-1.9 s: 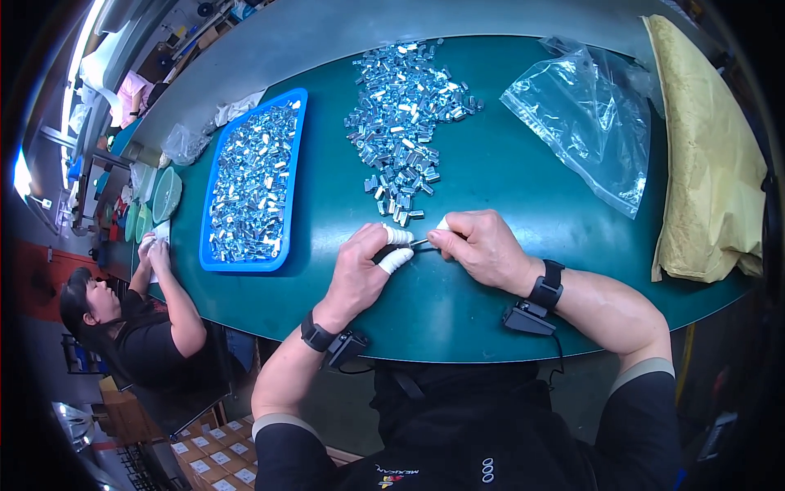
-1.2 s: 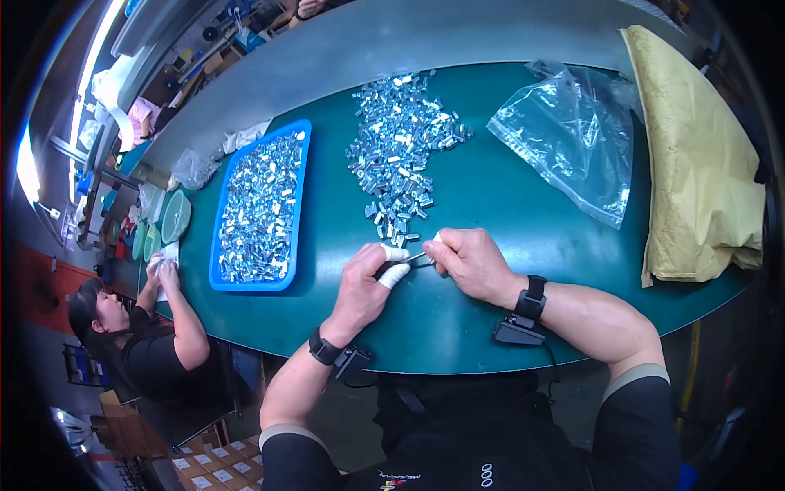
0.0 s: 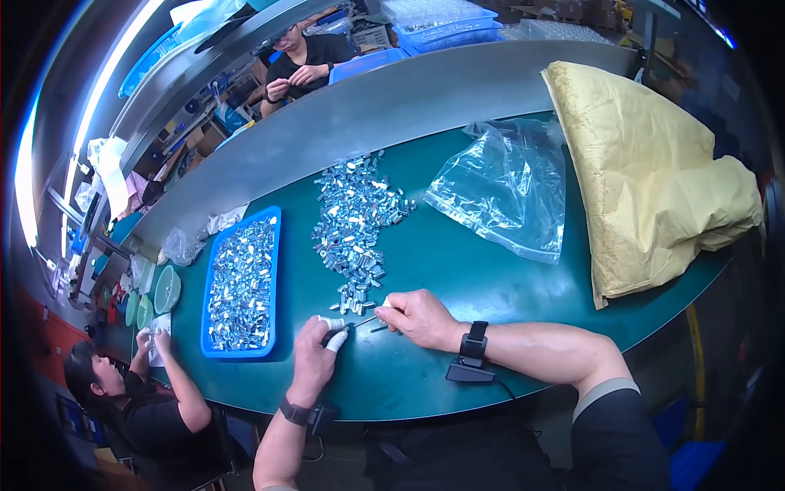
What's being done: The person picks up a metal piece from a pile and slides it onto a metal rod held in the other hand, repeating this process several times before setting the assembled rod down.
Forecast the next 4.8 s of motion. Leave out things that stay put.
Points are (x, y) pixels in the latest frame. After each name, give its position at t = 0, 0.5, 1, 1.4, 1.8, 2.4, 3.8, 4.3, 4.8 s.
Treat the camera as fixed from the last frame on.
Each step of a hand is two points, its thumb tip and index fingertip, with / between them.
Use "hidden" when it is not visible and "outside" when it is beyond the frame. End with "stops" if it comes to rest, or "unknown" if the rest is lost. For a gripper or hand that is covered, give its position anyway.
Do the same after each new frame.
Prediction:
thin metal rod: (365, 322) (372, 326) (378, 329) (380, 332) (379, 327) (374, 318) (376, 322) (370, 319) (370, 318)
small metal piece: (347, 328) (364, 331) (374, 334) (375, 336) (375, 331) hidden hidden hidden hidden
small metal piece: hidden hidden hidden hidden hidden hidden (373, 325) (265, 292) hidden
left hand: (345, 335)/(341, 326) (362, 338)/(359, 328) (374, 342)/(371, 331) (376, 340)/(372, 331) (370, 336)/(368, 329) (328, 314)/(325, 299) (373, 331)/(368, 323) (281, 302)/(276, 293) (344, 324)/(338, 314)
right hand: (376, 310)/(391, 325) (379, 317)/(389, 324) (379, 326)/(392, 333) (379, 329)/(395, 334) (383, 317)/(397, 330) (385, 306)/(395, 322) (380, 318)/(400, 328) (382, 306)/(393, 321) (382, 306)/(393, 321)

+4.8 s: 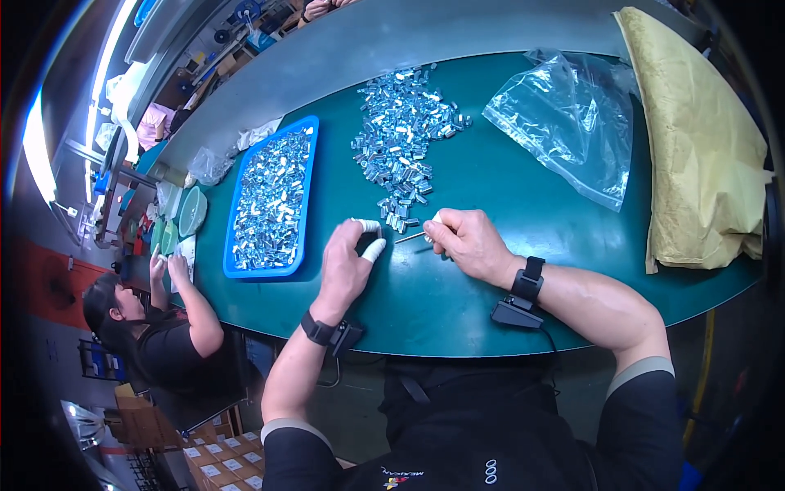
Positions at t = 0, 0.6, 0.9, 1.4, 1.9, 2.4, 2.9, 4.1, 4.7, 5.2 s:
small metal piece: (380, 233) (395, 248) (404, 247) (415, 250) (404, 247) hidden hidden hidden hidden hidden
small metal piece: hidden hidden hidden hidden hidden hidden (379, 238) (418, 248) (386, 233) hidden
left hand: (381, 242)/(375, 229) (394, 259)/(395, 243) (403, 258)/(403, 242) (415, 254)/(415, 240) (398, 253)/(399, 240) (363, 221)/(362, 202) (380, 247)/(375, 231) (420, 256)/(415, 244) (380, 236)/(377, 227) (366, 216)/(368, 191)
right hand: (426, 224)/(436, 242) (427, 229)/(437, 244) (426, 231)/(430, 239) (422, 240)/(437, 255) (425, 229)/(441, 254) (425, 220)/(436, 246) (422, 228)/(436, 251) (424, 239)/(439, 254) (428, 221)/(442, 245) (429, 217)/(438, 240)

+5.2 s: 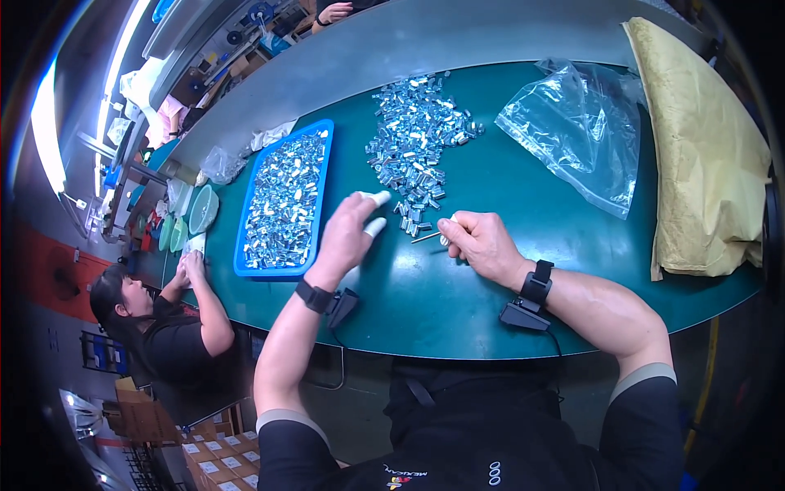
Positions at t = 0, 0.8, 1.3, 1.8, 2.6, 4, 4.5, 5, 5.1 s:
small metal piece: hidden (409, 244) (418, 251) (420, 251) (426, 250) hidden hidden hidden hidden
small metal piece: hidden hidden hidden hidden hidden (408, 241) (425, 249) (418, 245) (403, 238)
left hand: (379, 220)/(381, 196) (409, 255)/(404, 243) (417, 258)/(413, 247) (419, 259)/(414, 248) (429, 258)/(423, 248) (403, 248)/(401, 235) (425, 256)/(420, 246) (416, 254)/(412, 243) (403, 245)/(400, 236)
right hand: (441, 222)/(449, 245) (438, 230)/(447, 245) (436, 240)/(450, 255) (435, 239)/(453, 257) (436, 241)/(452, 250) (441, 227)/(447, 232) (435, 240)/(453, 248) (436, 226)/(454, 250) (439, 221)/(455, 247)

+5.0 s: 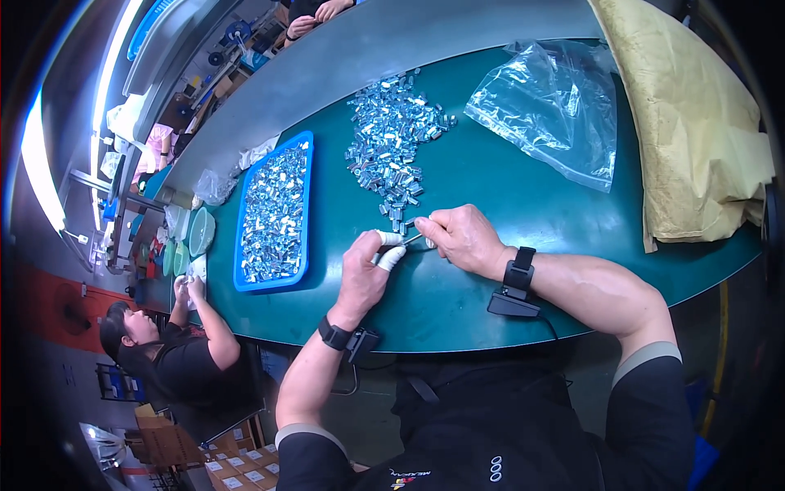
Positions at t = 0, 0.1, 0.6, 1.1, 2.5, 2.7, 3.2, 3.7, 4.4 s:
thin metal rod: (413, 238) (405, 233) (409, 227) (404, 225) (435, 236) (428, 235) (416, 209) (415, 221) (425, 224)
small metal piece: (404, 243) (387, 237) hidden hidden hidden hidden hidden hidden hidden
small metal piece: hidden hidden hidden (389, 232) (419, 239) (413, 239) hidden hidden hidden
left hand: (402, 251)/(397, 242) (388, 244)/(384, 236) (367, 214)/(367, 192) (386, 237)/(382, 228) (420, 244)/(416, 236) (415, 246)/(414, 238) (293, 213)/(285, 199) (405, 245)/(396, 234) (401, 242)/(402, 224)
right hand: (417, 222)/(439, 244) (419, 217)/(439, 241) (420, 211)/(435, 237) (420, 220)/(432, 235) (439, 231)/(451, 245) (436, 228)/(442, 237) (434, 207)/(437, 214) (433, 219)/(435, 223) (441, 224)/(442, 228)

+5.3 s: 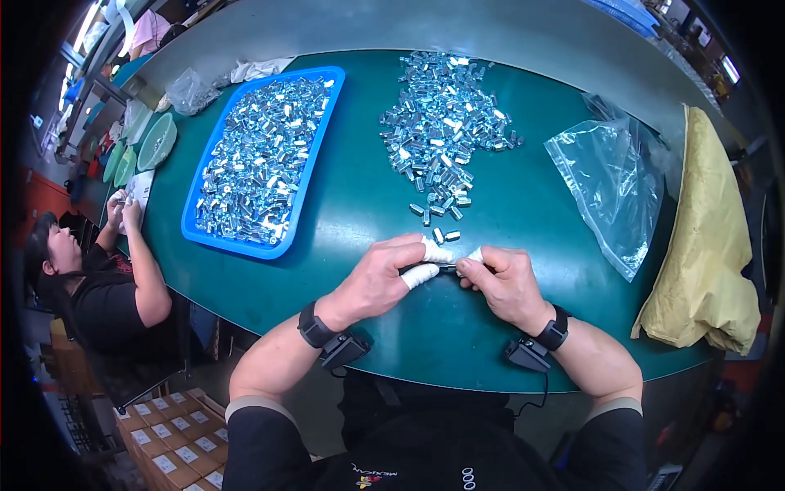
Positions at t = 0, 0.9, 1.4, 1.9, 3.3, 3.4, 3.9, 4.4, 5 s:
thin metal rod: (451, 265) (443, 238) (440, 234) (437, 239) (446, 260) (448, 256) (471, 214) (456, 222) (444, 239)
small metal piece: (442, 264) (392, 219) hidden hidden hidden hidden hidden hidden hidden
small metal piece: hidden hidden hidden (404, 223) (438, 260) (433, 256) hidden hidden hidden
small metal piece: hidden hidden hidden hidden hidden hidden (433, 247) (431, 262) (425, 236)
left hand: (434, 268)/(445, 251) (381, 223)/(385, 212) (397, 220)/(404, 200) (398, 230)/(399, 218) (432, 268)/(432, 257) (427, 263)/(427, 253) (362, 197)/(365, 176) (417, 264)/(417, 252) (410, 231)/(411, 220)
right hand: (461, 265)/(463, 274) (463, 243)/(462, 249) (460, 239)/(459, 246) (456, 245)/(456, 249) (452, 249)/(462, 270) (461, 241)/(465, 268) (493, 215)/(480, 237) (478, 220)/(470, 242) (463, 234)/(461, 248)

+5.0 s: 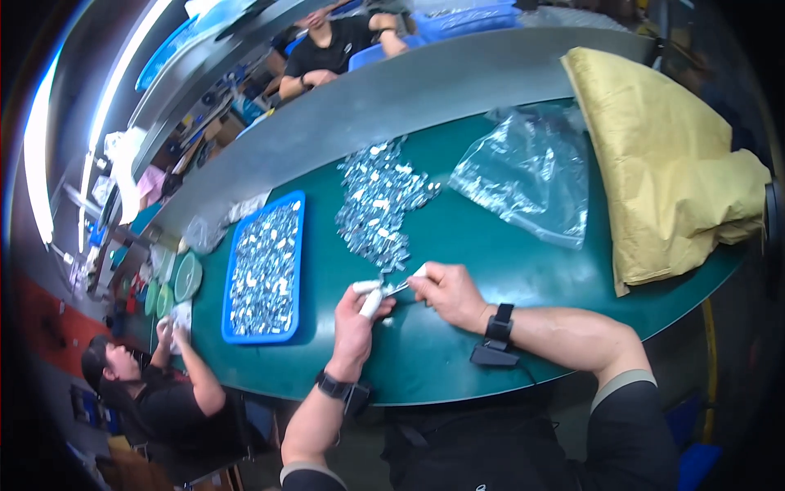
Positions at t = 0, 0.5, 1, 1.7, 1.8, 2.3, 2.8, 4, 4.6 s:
thin metal rod: (400, 288) (394, 295) (381, 292) (378, 289) (379, 288) (390, 294) (406, 292) (403, 293) (405, 282)
small metal piece: (386, 291) (384, 296) (374, 295) (370, 291) (371, 291) (383, 297) (401, 296) hidden hidden
left hand: (378, 292)/(378, 284) (380, 301)/(378, 293) (372, 296)/(373, 291) (362, 290)/(362, 288) (363, 290)/(363, 288) (379, 298)/(378, 293) (400, 300)/(400, 291) (398, 289)/(397, 270) (389, 299)/(383, 290)
right hand: (411, 279)/(419, 290) (402, 286)/(413, 301) (385, 288)/(397, 297) (384, 286)/(390, 290) (384, 285)/(390, 289) (391, 287)/(402, 299) (409, 288)/(419, 298) (417, 279)/(427, 296) (419, 276)/(426, 290)

